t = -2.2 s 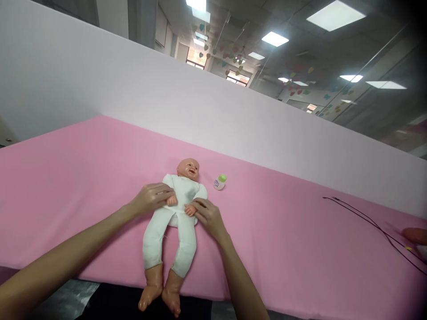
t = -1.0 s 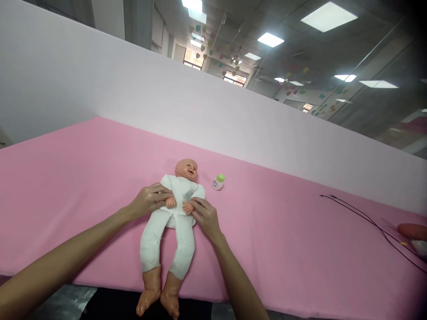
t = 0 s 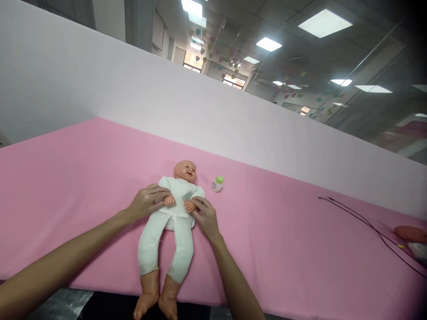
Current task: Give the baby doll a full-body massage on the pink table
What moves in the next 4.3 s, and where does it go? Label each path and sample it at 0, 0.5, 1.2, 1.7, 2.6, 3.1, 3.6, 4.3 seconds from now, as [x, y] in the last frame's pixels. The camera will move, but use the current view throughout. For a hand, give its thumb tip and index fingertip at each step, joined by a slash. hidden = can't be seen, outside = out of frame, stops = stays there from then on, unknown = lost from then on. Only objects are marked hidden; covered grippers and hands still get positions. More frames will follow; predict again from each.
left hand: [167, 198]/[171, 196] [140, 168]/[138, 171] [148, 174]/[146, 174] [159, 188]/[161, 184] [145, 173]/[144, 173] [161, 192]/[163, 187] unknown
right hand: [193, 205]/[190, 201] [227, 192]/[225, 192] [222, 193]/[221, 192] [207, 200]/[206, 195] [223, 193]/[221, 191] [201, 202]/[201, 197] [226, 201]/[226, 202] [216, 199]/[212, 199]

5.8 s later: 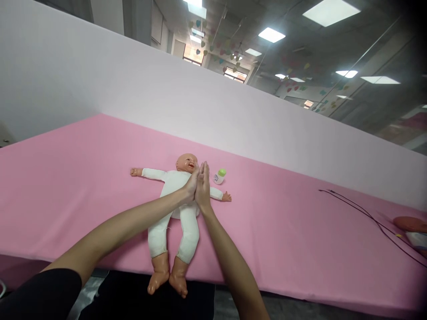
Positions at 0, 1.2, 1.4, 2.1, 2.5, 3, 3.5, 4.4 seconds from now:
right hand: [200, 173]/[206, 162] [227, 195]/[229, 201] [219, 195]/[224, 195] [203, 163]/[200, 167] [203, 168]/[202, 171] [203, 201]/[201, 197] [201, 166]/[199, 169] [205, 184]/[204, 180]

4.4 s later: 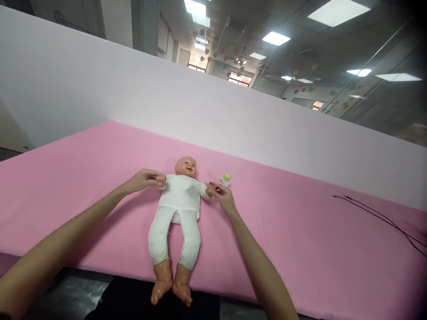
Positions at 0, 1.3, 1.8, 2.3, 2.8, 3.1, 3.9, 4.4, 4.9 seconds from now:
left hand: [164, 182]/[166, 181] [166, 176]/[168, 173] [175, 163]/[169, 165] [151, 208]/[156, 205] [176, 159]/[174, 165] [176, 164]/[171, 167] [167, 176]/[169, 173] [174, 160]/[170, 166] [157, 202]/[161, 199]
right hand: [209, 189]/[208, 184] [208, 186]/[207, 182] [205, 172]/[203, 176] [208, 218]/[204, 213] [206, 169]/[205, 171] [203, 174]/[201, 177] [206, 185]/[204, 179] [206, 173]/[203, 176] [207, 214]/[203, 206]

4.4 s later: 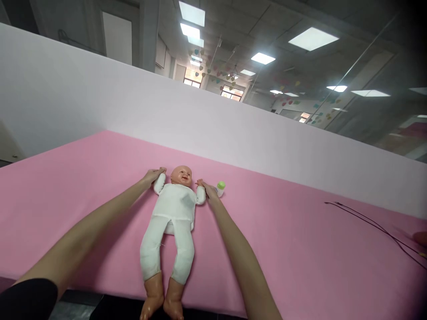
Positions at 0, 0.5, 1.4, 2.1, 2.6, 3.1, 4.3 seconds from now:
left hand: [168, 169]/[164, 175] [149, 212]/[154, 209] [158, 180]/[157, 171] [215, 170]/[223, 178] [185, 179]/[203, 186] [171, 191]/[184, 183] [172, 218]/[175, 198]
right hand: [200, 182]/[197, 185] [200, 224]/[197, 216] [227, 200]/[230, 194] [212, 189]/[213, 180] unknown

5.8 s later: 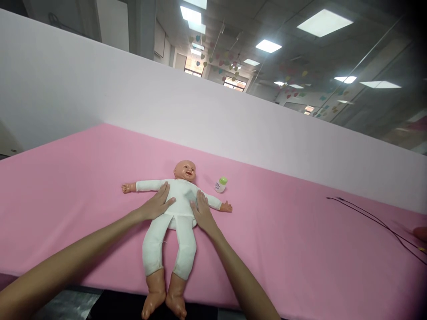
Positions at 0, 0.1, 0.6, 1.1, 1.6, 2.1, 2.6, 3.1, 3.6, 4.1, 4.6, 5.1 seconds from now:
left hand: [175, 199]/[170, 184] [173, 208]/[170, 190] [184, 192]/[179, 179] [187, 213]/[185, 193] [171, 198]/[166, 185] [151, 286]/[160, 270] [141, 294]/[157, 281] [170, 194]/[174, 193] unknown
right hand: [191, 201]/[197, 191] [187, 209]/[194, 195] [189, 191]/[193, 183] [180, 208]/[182, 193] [194, 202]/[199, 192] [228, 201]/[229, 204] [229, 195]/[228, 199] [198, 190]/[197, 194] [226, 190]/[226, 196] [201, 192]/[201, 194] [224, 185]/[222, 193] [210, 187]/[210, 192]

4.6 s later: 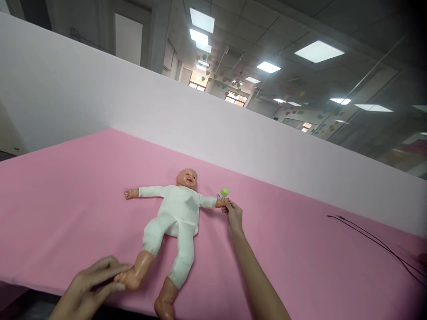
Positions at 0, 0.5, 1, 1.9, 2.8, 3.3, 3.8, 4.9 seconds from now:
left hand: [124, 280]/[134, 267] [157, 229]/[164, 223] [139, 260]/[149, 250] [138, 262]/[143, 253] [130, 276]/[138, 264] [166, 216]/[167, 212] [140, 267]/[146, 259] outside/[142, 308]
right hand: [225, 197]/[223, 205] [212, 198]/[211, 203] [225, 195]/[224, 202] [223, 198]/[222, 206] [226, 200]/[225, 207] [204, 201]/[203, 205] [225, 199]/[223, 205] [230, 208]/[231, 209]

